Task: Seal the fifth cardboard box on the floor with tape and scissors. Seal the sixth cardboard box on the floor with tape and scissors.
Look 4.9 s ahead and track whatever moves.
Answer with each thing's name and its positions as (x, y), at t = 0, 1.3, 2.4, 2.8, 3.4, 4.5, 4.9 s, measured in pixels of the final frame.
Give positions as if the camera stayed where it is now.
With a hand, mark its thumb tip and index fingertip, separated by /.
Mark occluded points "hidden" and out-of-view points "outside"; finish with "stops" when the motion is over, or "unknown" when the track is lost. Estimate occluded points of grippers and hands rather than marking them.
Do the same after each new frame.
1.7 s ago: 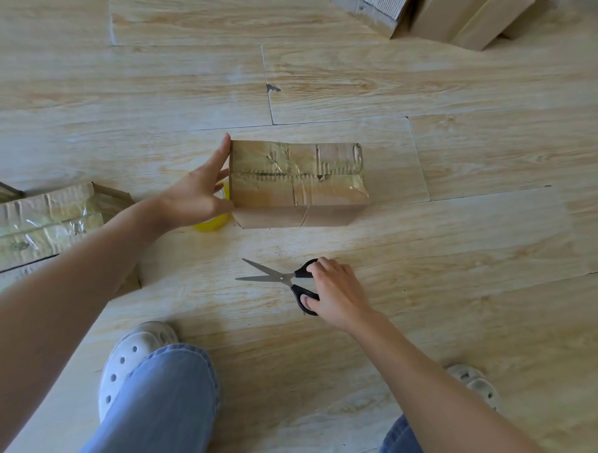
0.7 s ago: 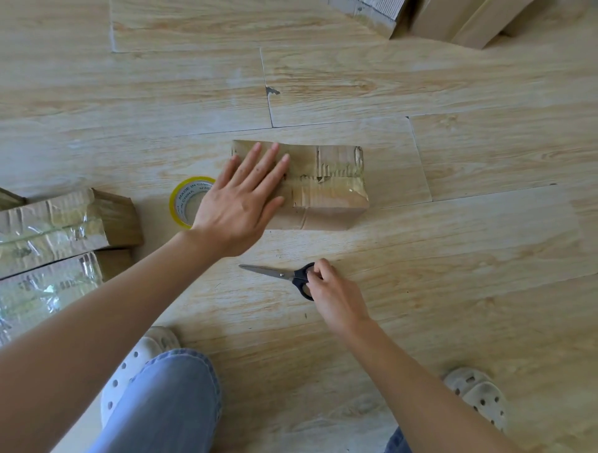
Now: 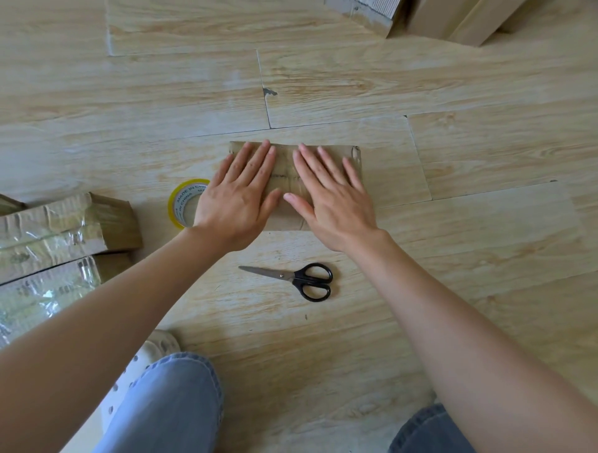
large taped cardboard box: (295, 185) (298, 188) (203, 75) (67, 132) (59, 143) stops
left hand: (278, 188)/(270, 147) (281, 165)/(234, 132) (144, 43)/(116, 30) (15, 113)/outside outside outside outside
right hand: (289, 193)/(299, 150) (338, 159)/(363, 135) (246, 68)/(281, 42) (112, 121)/(134, 91) outside outside outside

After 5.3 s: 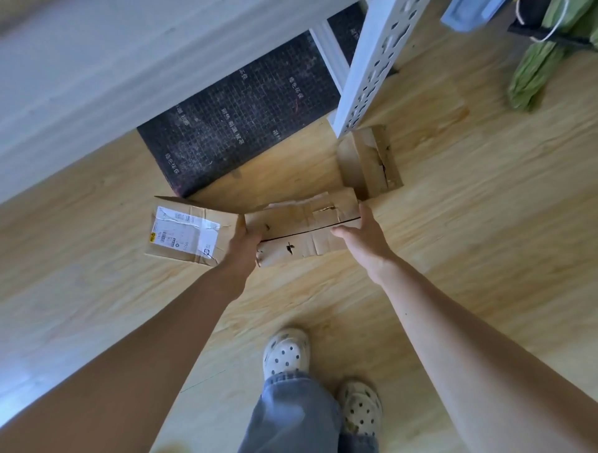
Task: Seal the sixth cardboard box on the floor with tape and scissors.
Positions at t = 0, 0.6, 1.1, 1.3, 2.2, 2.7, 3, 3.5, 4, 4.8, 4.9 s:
cardboard box with punctured flaps: (303, 227) (299, 291) outside outside outside outside outside outside outside outside outside
left hand: (257, 231)/(254, 220) (206, 328)/(221, 308) outside outside outside outside outside outside outside outside outside
right hand: (335, 223)/(362, 198) (370, 309)/(403, 253) outside outside outside outside outside outside outside outside outside

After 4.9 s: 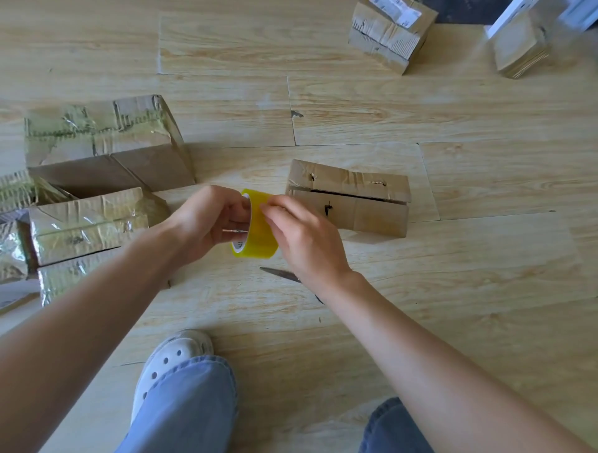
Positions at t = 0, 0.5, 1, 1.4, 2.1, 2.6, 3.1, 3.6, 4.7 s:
yellow tape roll: (254, 224) (267, 222) (246, 196) (245, 190) (254, 204) (247, 196) (256, 212) (258, 200) (254, 225)
left hand: (240, 213)/(259, 207) (275, 236)/(253, 241) (259, 231)/(254, 228) (250, 232)/(249, 221) (262, 241)/(248, 241) (249, 235)/(249, 224) (266, 244)/(240, 248) (261, 238)/(249, 230) (268, 216)/(236, 229)
right hand: (276, 221)/(267, 206) (297, 200)/(296, 209) (281, 192)/(277, 194) (281, 196)/(280, 195) (294, 203)/(291, 204) (283, 197)/(279, 195) (293, 202)/(289, 202) (278, 195)/(309, 184) (335, 177)/(343, 181)

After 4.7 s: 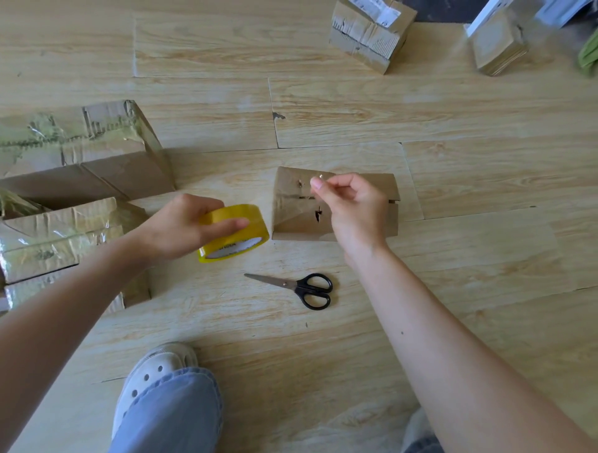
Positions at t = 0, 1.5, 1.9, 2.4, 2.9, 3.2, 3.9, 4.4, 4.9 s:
yellow tape roll: (233, 233) (223, 194) (229, 196) (229, 203) (237, 211) (238, 213) (240, 220) (233, 216) (233, 222)
left hand: (247, 223)/(214, 238) (257, 171)/(244, 176) (262, 176)/(249, 179) (258, 185)/(248, 189) (266, 188)/(261, 191) (268, 191)/(263, 194) (252, 207)/(259, 199) (262, 211)/(258, 199) (262, 218)/(260, 201)
right hand: (314, 181)/(322, 186) (424, 193)/(427, 200) (417, 196)/(420, 204) (405, 202)/(405, 209) (380, 205)/(384, 206) (387, 215)/(388, 214) (273, 219)/(281, 178) (278, 218)/(284, 181) (311, 294)/(307, 275)

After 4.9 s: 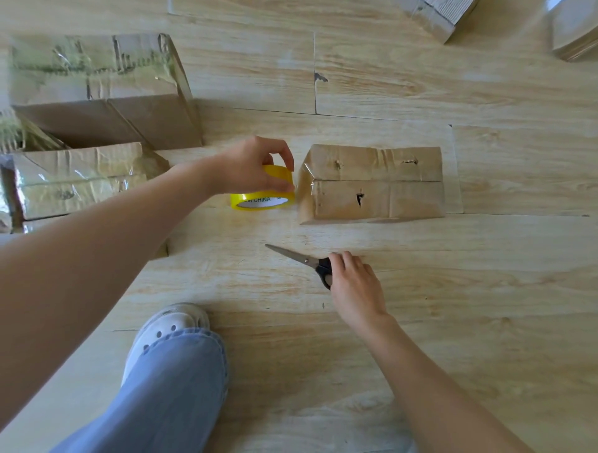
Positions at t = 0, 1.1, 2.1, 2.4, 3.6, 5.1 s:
cardboard box with punctured flaps: (371, 184) (371, 184) (371, 184) (371, 184) (370, 167) (372, 182)
black-handled scissors: (318, 263) (309, 240) (295, 259) (289, 263) (289, 249) (289, 249)
yellow tape roll: (263, 188) (258, 190) (241, 182) (239, 194) (239, 200) (269, 209)
left hand: (295, 188)/(295, 168) (295, 190)/(295, 172) (308, 159)/(270, 165) (256, 170)/(270, 170) (251, 182)/(267, 176) (303, 201)/(251, 203)
right hand: (331, 275)/(329, 255) (294, 244)/(303, 272) (284, 270)/(307, 280) (298, 274)/(304, 261) (302, 167)/(317, 140) (409, 188)/(404, 191)

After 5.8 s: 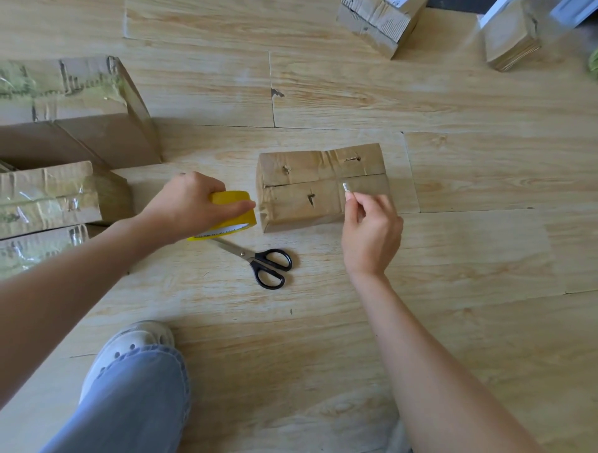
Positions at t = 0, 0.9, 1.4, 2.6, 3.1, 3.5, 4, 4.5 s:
cardboard box with punctured flaps: (324, 187) (321, 190) (297, 194) (297, 194) (297, 194) (297, 194) (297, 194) (285, 186)
black-handled scissors: (253, 258) (253, 258) (253, 258) (254, 296) (240, 256) (244, 262) (246, 263) (235, 293)
yellow tape roll: (222, 216) (224, 223) (191, 229) (195, 218) (200, 220) (200, 211) (187, 197) hidden
left hand: (251, 200)/(208, 212) (234, 217)/(232, 202) (227, 224)/(225, 216) (224, 209)/(219, 208) (229, 214)/(223, 209) (227, 207)/(219, 200) (228, 172)/(201, 197) (250, 180)/(207, 188)
right hand: (350, 196)/(349, 196) (280, 229)/(291, 185) (268, 255)/(267, 231) (221, 321)/(253, 311) (212, 265)/(243, 280) (218, 273)/(247, 290) (218, 274)/(254, 282) (218, 310)/(255, 293)

